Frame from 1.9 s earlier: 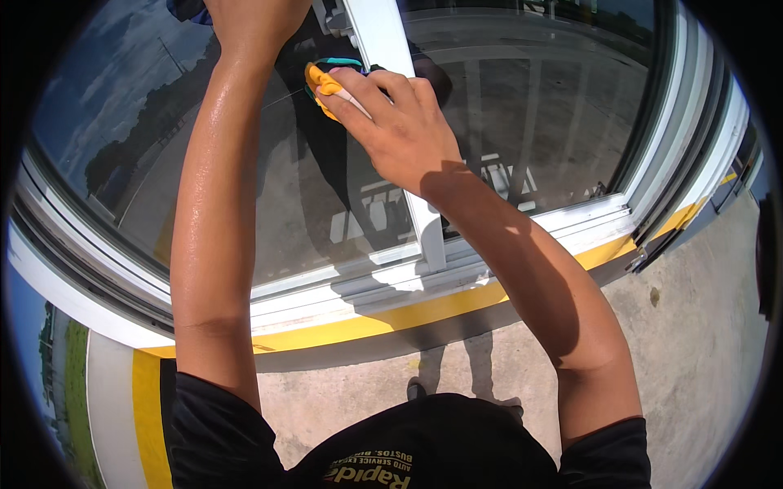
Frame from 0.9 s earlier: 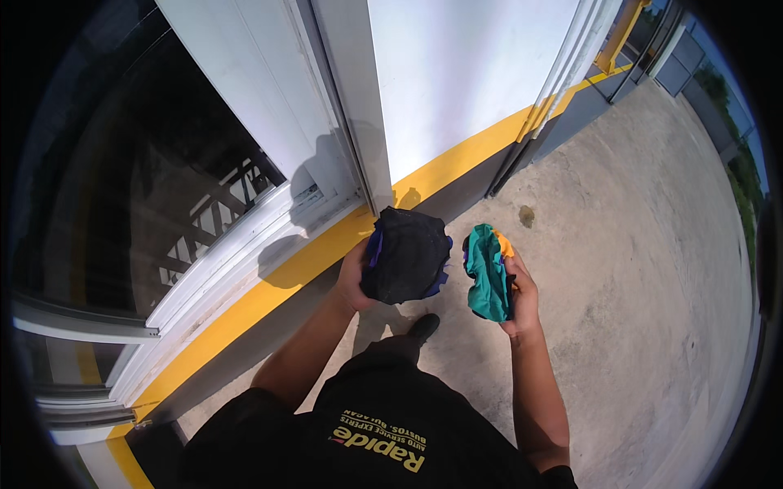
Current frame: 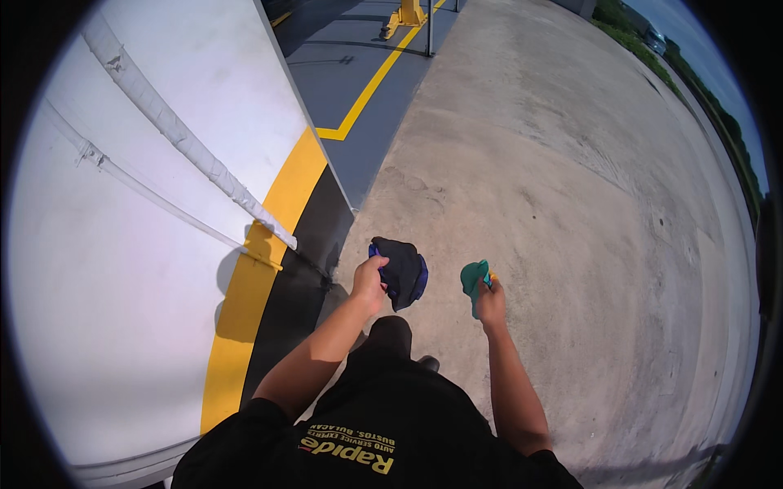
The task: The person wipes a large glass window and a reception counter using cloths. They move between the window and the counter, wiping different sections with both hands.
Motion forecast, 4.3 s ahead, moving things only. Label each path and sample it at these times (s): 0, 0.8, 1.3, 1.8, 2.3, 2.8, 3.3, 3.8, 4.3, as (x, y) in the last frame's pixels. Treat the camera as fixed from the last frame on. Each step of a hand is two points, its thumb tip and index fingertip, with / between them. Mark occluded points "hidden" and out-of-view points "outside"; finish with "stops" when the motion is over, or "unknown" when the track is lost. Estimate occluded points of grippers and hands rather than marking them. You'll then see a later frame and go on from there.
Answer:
dark navy and black cloth pad: (400, 271) (413, 71) (320, 64) (249, 67) (251, 50) (221, 63) (191, 75) (170, 85) (149, 90)
green and orange cloth pad: (476, 282) (390, 77) (333, 17) (294, 55) (248, 60) (216, 67) (193, 73) (174, 83) (150, 89)
left hand: (385, 258)/(392, 254) (423, 80)/(423, 62) (306, 62)/(315, 64) (241, 67)/(246, 68) (245, 46)/(253, 51) (210, 85)/(214, 88) (196, 69)/(199, 70) (167, 85)/(171, 87) (150, 88)/(153, 91)
right hand: (484, 278)/(482, 274) (432, 65)/(416, 69) (341, 8)/(334, 18) (296, 43)/(298, 53) (253, 48)/(250, 52) (218, 59)/(220, 64) (192, 71)/(195, 75) (171, 82)/(172, 87) (153, 83)/(155, 87)

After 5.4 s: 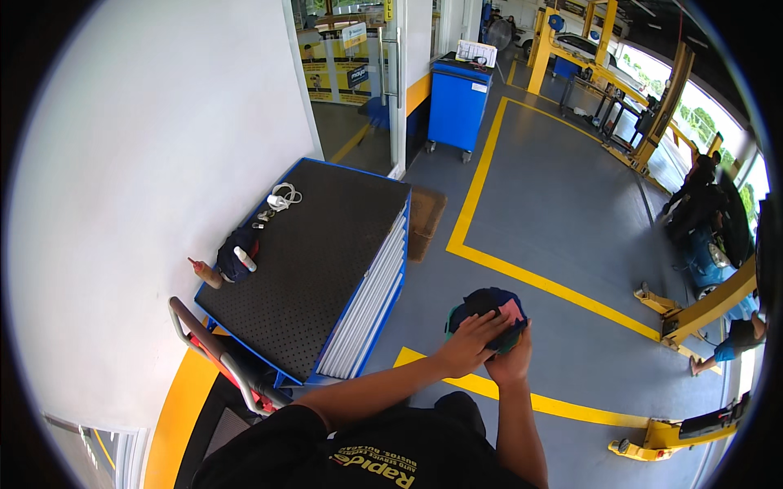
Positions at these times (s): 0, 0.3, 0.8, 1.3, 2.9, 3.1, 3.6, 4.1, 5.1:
dark navy and black cloth pad: (489, 317) (510, 295) (523, 175) (495, 158) (380, 94) (370, 92) (365, 114) (361, 85) (344, 65)
glass door with PULL sign: (349, 79) (349, 79) (349, 79) (349, 79) (301, 60) (297, 66) (274, 80) (370, 95) (370, 95)
left hand: (494, 349)/(506, 311) (507, 329)/(519, 302) (480, 193)/(482, 193) (428, 81)/(426, 83) (344, 48)/(337, 45) (334, 51)/(326, 49) (302, 66)/(292, 65) (327, 69)/(325, 70) (340, 63)/(343, 68)
right hand: (528, 322)/(497, 309) (519, 293)/(513, 287) (528, 168)/(523, 164) (498, 152)/(497, 154) (380, 90)/(374, 92) (369, 89)/(363, 91) (363, 110)/(365, 112) (360, 82)/(358, 85) (349, 60)/(347, 64)

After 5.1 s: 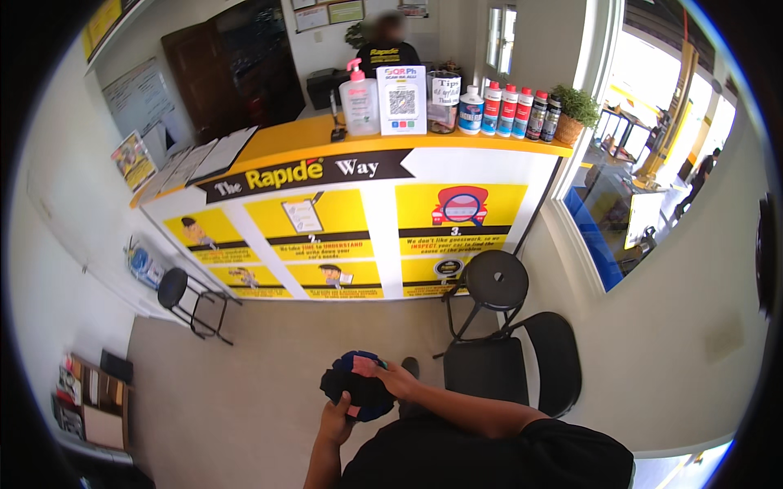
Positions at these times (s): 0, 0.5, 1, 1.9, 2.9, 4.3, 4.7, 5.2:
dark navy and black cloth pad: (357, 385) (381, 278) (416, 244) (540, 181) (552, 249) (546, 226) (540, 172) (535, 170)
green and orange cloth pad: hidden hidden (390, 249) (439, 227) (463, 239) (454, 224) (435, 233) (426, 246)
left hand: (345, 390)/(353, 383) (378, 281)/(378, 274) (406, 229)/(408, 237) (436, 214)/(438, 224) (463, 229)/(464, 240) (453, 214)/(454, 223) (429, 226)/(434, 228) (421, 239)/(425, 241)
right hand: (366, 360)/(356, 363) (406, 259)/(400, 257) (436, 242)/(434, 248) (542, 180)/(554, 184) (547, 256)/(556, 240) (543, 220)/(547, 215) (546, 172)/(559, 172) (527, 164)/(547, 168)

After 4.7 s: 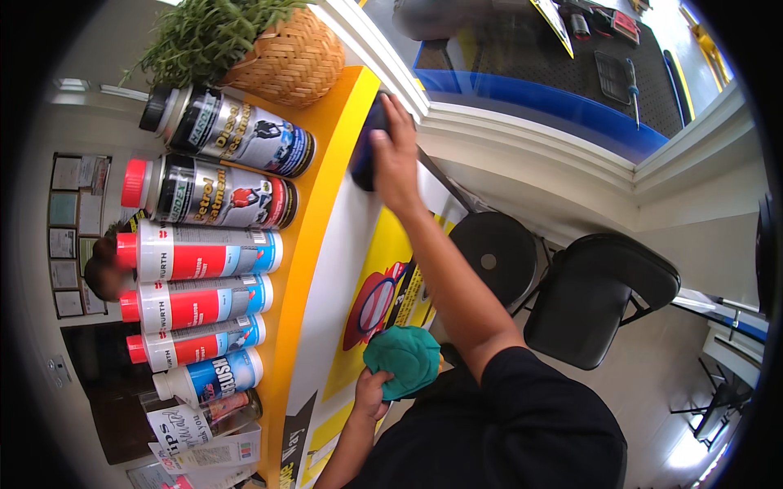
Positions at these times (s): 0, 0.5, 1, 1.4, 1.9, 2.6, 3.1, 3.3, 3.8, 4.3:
dark navy and black cloth pad: (372, 144) (365, 158) (358, 175) (395, 146) (332, 305) (291, 435) outside outside outside outside
green and orange cloth pad: (403, 361) (411, 365) (407, 371) (417, 377) (392, 428) outside outside outside outside outside
left hand: (392, 373)/(393, 352) (401, 376)/(403, 358) (400, 376)/(401, 357) (405, 390)/(406, 372) (388, 439)/(387, 419) outside outside outside outside outside
right hand: (377, 133)/(387, 98) (344, 172)/(370, 126) (310, 201)/(337, 146) (391, 139)/(410, 115) (316, 287)/(328, 257) (284, 442)/(282, 426) outside outside outside outside

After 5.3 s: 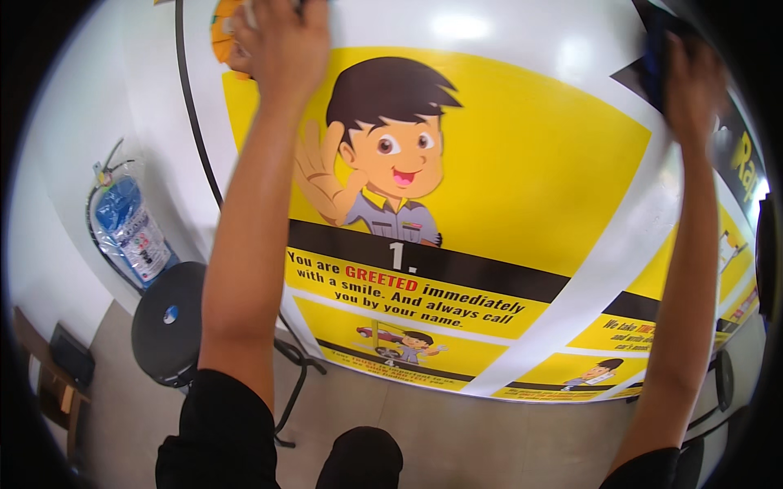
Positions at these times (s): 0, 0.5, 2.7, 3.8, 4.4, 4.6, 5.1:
dark navy and black cloth pad: (669, 61) (406, 214) hidden (625, 70) (586, 290) (553, 351) (653, 215)
green and orange cloth pad: (245, 31) (222, 171) (394, 133) (508, 22) (421, 351) (417, 360) (616, 39)
left hand: (313, 6)/outside (237, 160)/(212, 140) (441, 154)/(432, 100) (552, 56)/(552, 0) (407, 357)/(434, 357) (410, 369)/(434, 369) (669, 67)/(678, 36)
right hand: (669, 43)/(677, 28) (406, 226)/(418, 175) unknown

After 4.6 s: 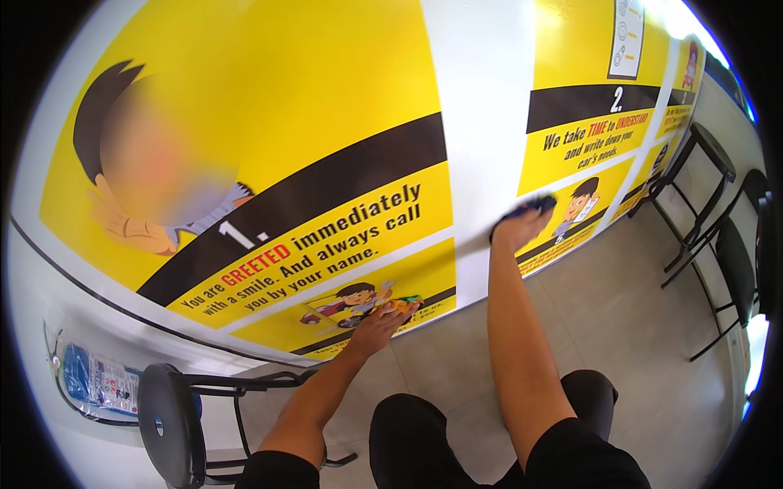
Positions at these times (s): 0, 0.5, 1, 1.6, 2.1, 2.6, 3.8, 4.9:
dark navy and black cloth pad: (524, 215) outside (528, 232) (609, 3) (555, 245) (632, 67) (667, 80) (637, 168)
green and orange cloth pad: (396, 307) hidden (467, 195) outside (532, 238) (588, 35) (631, 28) (630, 160)
right hand: (540, 209)/(552, 205) outside (535, 222)/(545, 229) unknown

